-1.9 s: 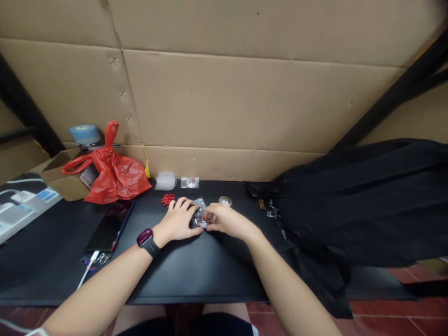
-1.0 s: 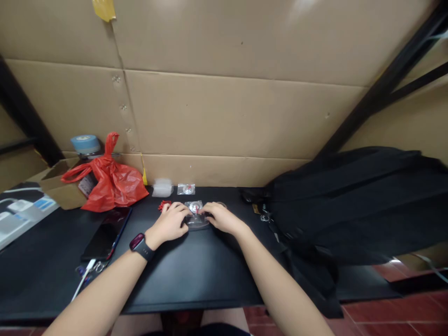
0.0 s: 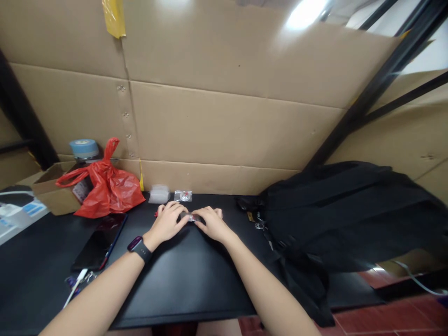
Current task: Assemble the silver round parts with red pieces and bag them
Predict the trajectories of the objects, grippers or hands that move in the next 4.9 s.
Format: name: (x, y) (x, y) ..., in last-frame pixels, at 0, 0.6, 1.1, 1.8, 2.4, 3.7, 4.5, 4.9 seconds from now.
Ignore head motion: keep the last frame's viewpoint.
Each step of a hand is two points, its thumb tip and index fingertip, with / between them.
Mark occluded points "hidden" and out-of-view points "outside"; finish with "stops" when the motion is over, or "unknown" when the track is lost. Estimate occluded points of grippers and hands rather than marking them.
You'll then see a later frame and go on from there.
small clear plastic bag: (191, 217) (192, 212) (198, 196) stops
silver round disc: hidden hidden (216, 213) (208, 206) (191, 213) (192, 225) (195, 230) (195, 230)
small red piece: hidden hidden (165, 215) (175, 209) (187, 214) hidden (198, 229) (198, 229)
silver round disc: hidden hidden hidden hidden (219, 214) (219, 214) (216, 214) (208, 210)
left hand: (187, 218)/(187, 215) (178, 213)/(178, 217) (164, 217)/(165, 213) (179, 209)/(173, 210) (189, 214)/(190, 215) (192, 221)/(195, 218) (167, 219)/(168, 217) (168, 216)/(167, 219)
right hand: (196, 222)/(192, 216) (197, 222)/(193, 220) (212, 217)/(209, 208) (205, 212)/(204, 202) (186, 224)/(191, 207) (193, 225)/(193, 228) (215, 216)/(213, 213) (206, 215)/(204, 211)

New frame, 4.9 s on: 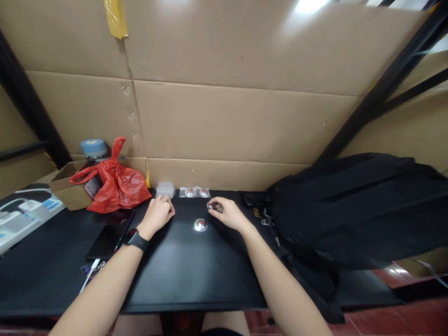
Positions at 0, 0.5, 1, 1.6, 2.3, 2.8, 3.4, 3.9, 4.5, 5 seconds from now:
silver round disc: (212, 206) (194, 206) (193, 207) (194, 207) (195, 207) (194, 209) (196, 211) (196, 215) (191, 218) (190, 216)
small red piece: (180, 211) (191, 210) (191, 208) (193, 207) (194, 210) (193, 211) (195, 211) (199, 212) (189, 216) (188, 214)
left hand: (174, 212)/(173, 215) (192, 212)/(192, 212) (190, 209)/(189, 209) (192, 209)/(190, 209) (194, 211)/(194, 211) (191, 212)/(192, 204) (193, 210)/(190, 207) (199, 223)/(200, 213) (192, 216)/(193, 218) (188, 213)/(188, 216)
right hand: (211, 211)/(209, 207) (195, 218)/(195, 202) (194, 219)/(196, 203) (195, 219)/(198, 203) (197, 222)/(201, 203) (195, 223)/(200, 205) (199, 209)/(194, 211) (202, 208)/(200, 211) (218, 206)/(216, 202) (203, 226)/(201, 225)

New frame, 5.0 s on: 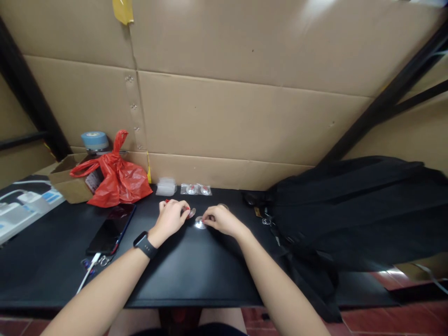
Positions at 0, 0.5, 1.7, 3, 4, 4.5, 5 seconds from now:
silver round disc: (200, 222) (201, 211) (202, 209) (219, 200) (206, 214) (202, 206) hidden
small red piece: (204, 220) (202, 211) (206, 208) (222, 202) hidden hidden hidden
silver round disc: (192, 213) (195, 210) (199, 208) (215, 200) (204, 214) (199, 206) hidden
small red piece: (189, 211) (191, 209) (194, 208) (211, 201) hidden hidden hidden
small clear plastic bag: hidden hidden hidden (215, 221) (200, 207) stops
left hand: (189, 210)/(189, 213) (191, 208)/(191, 210) (160, 201)/(167, 198) (203, 235)/(206, 235) (200, 237)/(209, 228) (198, 228)/(201, 221) (192, 216)/(195, 216)
right hand: (203, 223)/(202, 222) (199, 211)/(200, 211) (198, 213)/(199, 201) (215, 206)/(211, 195) (209, 220)/(206, 216) (203, 216)/(203, 213) (206, 213)/(205, 214)

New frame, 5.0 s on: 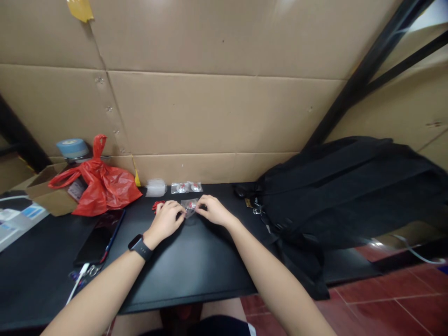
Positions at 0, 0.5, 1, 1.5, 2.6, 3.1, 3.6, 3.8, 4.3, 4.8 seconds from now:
small clear plastic bag: (190, 207) (190, 212) (187, 209) (189, 203) (208, 188) stops
silver round disc: hidden hidden hidden hidden (213, 204) (197, 203) (183, 207) (184, 206) (186, 205) (197, 221)
small red piece: hidden hidden hidden hidden (176, 208) (183, 205) (181, 207) (182, 206) (184, 204) (190, 210)
left hand: (184, 216)/(186, 215) (183, 211)/(184, 210) (179, 209)/(182, 196) (181, 204)/(180, 194) (175, 208)/(175, 212) (183, 206)/(184, 208) (185, 207)/(185, 209) (184, 206)/(185, 208) (183, 207)/(184, 207) (158, 205)/(160, 204)
right hand: (198, 211)/(197, 212) (197, 209)/(198, 210) (193, 213)/(190, 205) (199, 201)/(201, 194) (212, 210)/(208, 202) (195, 212)/(193, 198) (182, 219)/(186, 202) (182, 219)/(188, 204) (188, 205)/(186, 210) (198, 211)/(199, 215)

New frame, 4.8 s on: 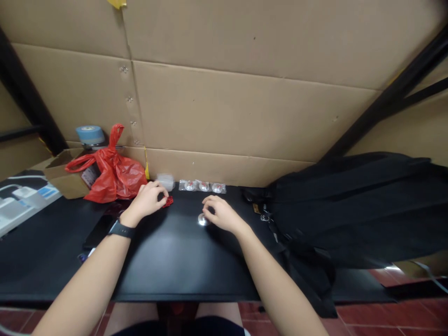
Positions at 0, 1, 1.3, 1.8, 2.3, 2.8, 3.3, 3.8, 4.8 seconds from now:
silver round disc: (204, 219) (203, 219) (203, 219) (203, 219) (203, 219) (203, 218) (197, 208) (198, 208) (205, 200)
small red piece: (199, 208) (206, 219) hidden hidden hidden (206, 216) (200, 209) (202, 208) (210, 201)
silver round disc: (216, 202) (207, 197) (194, 200) (196, 199) (196, 209) (191, 208) (194, 208) (196, 208) (203, 200)
small red piece: hidden (186, 199) (190, 200) (194, 200) (194, 209) (189, 206) (191, 207) (191, 208) (198, 201)
left hand: (166, 198)/(167, 198) (185, 200)/(188, 200) (190, 200)/(190, 203) (192, 203)/(192, 204) (196, 212)/(197, 207) (190, 206)/(189, 209) (192, 205)/(192, 207) (179, 198)/(179, 200) (161, 189)/(165, 186)
right hand: (206, 210)/(206, 214) (205, 206)/(203, 195) (192, 211)/(196, 194) (196, 204)/(195, 207) (198, 206)/(197, 211) (206, 220)/(207, 219) (196, 206)/(197, 204) (194, 214)/(196, 200) (201, 206)/(202, 194)

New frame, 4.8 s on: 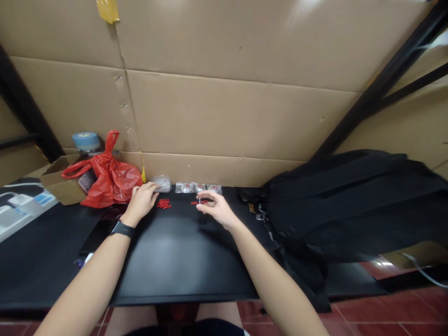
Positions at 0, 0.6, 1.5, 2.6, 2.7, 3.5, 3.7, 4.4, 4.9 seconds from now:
small clear plastic bag: (160, 183) (198, 214) (190, 207) (188, 205) (189, 207) (189, 209) (190, 210) (193, 196) (193, 196)
small red piece: hidden hidden hidden hidden hidden hidden hidden (169, 207) (175, 198)
left hand: (158, 193)/(162, 189) (198, 231)/(204, 229) (194, 238)/(202, 228) (179, 207)/(183, 200) (180, 208)/(184, 205) (182, 207)/(182, 211) (184, 206)/(182, 208) (170, 206)/(170, 208) (174, 197)/(175, 200)
right hand: (197, 207)/(198, 196) (207, 209)/(203, 196) (199, 215)/(196, 207) (197, 206)/(198, 212) (196, 208)/(198, 212) (197, 209)/(195, 202) (195, 216)/(192, 215) (216, 211)/(213, 201) (212, 203)/(210, 196)

